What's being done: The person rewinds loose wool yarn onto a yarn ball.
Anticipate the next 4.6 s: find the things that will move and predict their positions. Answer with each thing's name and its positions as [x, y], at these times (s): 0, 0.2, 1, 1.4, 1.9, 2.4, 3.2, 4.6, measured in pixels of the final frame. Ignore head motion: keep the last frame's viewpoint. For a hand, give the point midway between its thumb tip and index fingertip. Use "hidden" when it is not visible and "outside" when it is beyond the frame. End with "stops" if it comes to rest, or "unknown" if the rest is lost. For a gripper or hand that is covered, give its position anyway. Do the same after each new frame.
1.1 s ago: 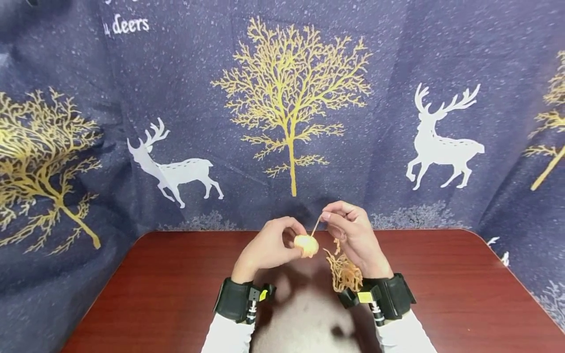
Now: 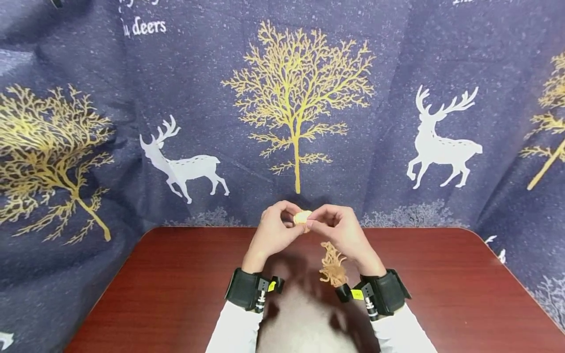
pale orange wool yarn ball with loose tail: [303, 219] [309, 231] [299, 198] [307, 227] [315, 240] [303, 202] [306, 218] [294, 204]
left hand: [301, 221] [305, 230] [292, 201] [303, 224] [311, 238] [295, 203] [307, 217] [292, 206]
right hand: [307, 224] [316, 216] [305, 230] [314, 218] [316, 214] [310, 219] [311, 218] [305, 227]

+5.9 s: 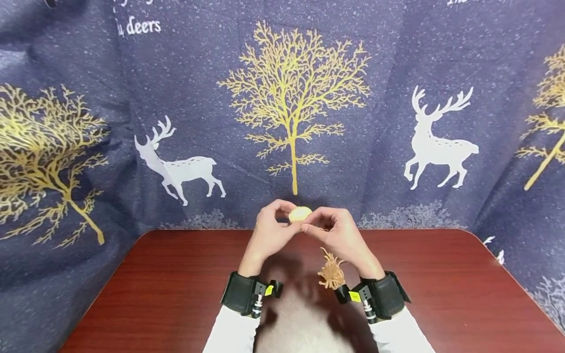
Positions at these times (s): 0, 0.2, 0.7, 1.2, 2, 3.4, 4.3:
pale orange wool yarn ball with loose tail: [300, 216] [305, 233] [304, 228] [298, 212] [305, 233] [302, 217] [312, 237]
left hand: [299, 218] [303, 233] [298, 226] [295, 215] [300, 231] [297, 220] [306, 238]
right hand: [302, 227] [308, 223] [309, 224] [302, 228] [309, 225] [308, 227] [313, 219]

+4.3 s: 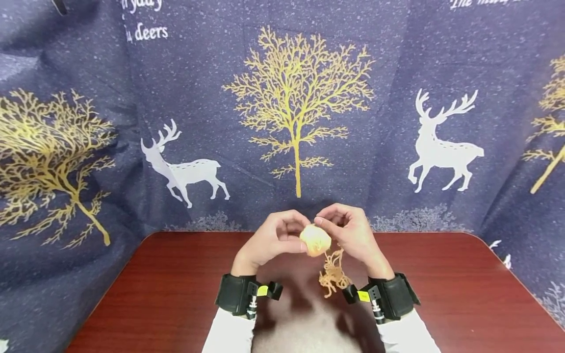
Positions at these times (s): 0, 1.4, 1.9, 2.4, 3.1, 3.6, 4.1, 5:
pale orange wool yarn ball with loose tail: [315, 239] [314, 241] [303, 213] [299, 217] [297, 224] [306, 238] [311, 236] [301, 204]
left hand: [310, 240] [309, 242] [297, 208] [297, 213] [293, 218] [305, 232] [311, 233] [292, 206]
right hand: [317, 221] [317, 224] [313, 226] [311, 227] [308, 233] [314, 225] [317, 222] [311, 225]

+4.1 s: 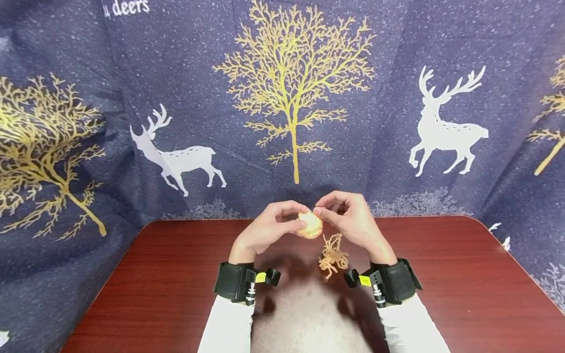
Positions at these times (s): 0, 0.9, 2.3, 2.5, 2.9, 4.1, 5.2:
pale orange wool yarn ball with loose tail: [309, 225] [299, 192] [302, 198] [300, 191] [300, 205] [320, 210] [301, 207]
left hand: [309, 222] [289, 194] [292, 199] [293, 192] [300, 208] [313, 206] [301, 206]
right hand: [316, 210] [310, 213] [310, 214] [304, 218] [308, 216] [324, 198] [313, 215]

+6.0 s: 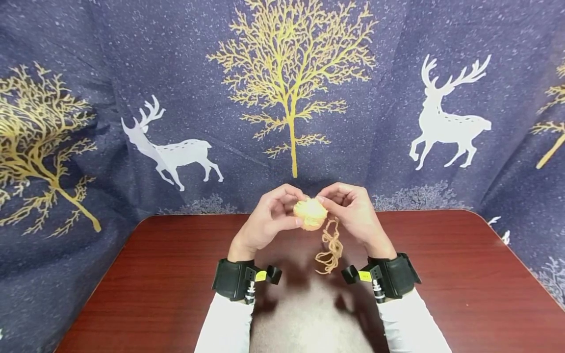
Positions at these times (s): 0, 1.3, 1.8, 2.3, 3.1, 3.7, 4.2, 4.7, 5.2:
pale orange wool yarn ball with loose tail: [310, 214] [306, 226] [309, 215] [298, 190] [298, 202] [313, 234] [308, 193] [288, 185] [310, 238]
left hand: [304, 213] [304, 224] [302, 211] [291, 188] [298, 200] [308, 231] [299, 193] [288, 187] [306, 234]
right hand: [317, 201] [312, 210] [315, 204] [306, 209] [308, 210] [315, 211] [316, 202] [309, 210] [319, 203]

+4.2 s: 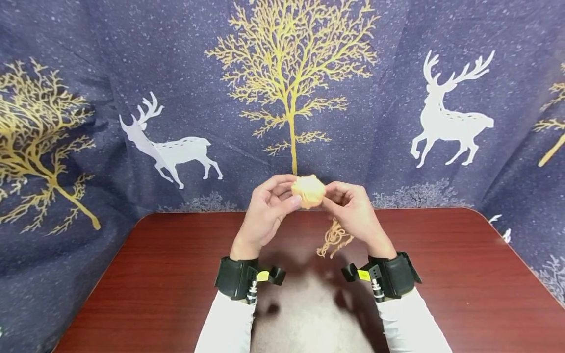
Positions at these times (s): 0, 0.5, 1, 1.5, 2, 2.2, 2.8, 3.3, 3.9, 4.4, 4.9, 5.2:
pale orange wool yarn ball with loose tail: [308, 191] [288, 183] [310, 236] [296, 182] [293, 202] [309, 230] [301, 217] [295, 177] [221, 167] [199, 169] [228, 168] [265, 172]
left hand: [299, 191] [287, 185] [306, 232] [284, 183] [292, 202] [307, 228] [291, 214] [284, 180] [214, 172] [192, 174] [220, 171] [255, 175]
right hand: [316, 200] [308, 209] [319, 202] [310, 206] [314, 224] [333, 205] [336, 198] [312, 211] [370, 199] [408, 210] [403, 199] [340, 195]

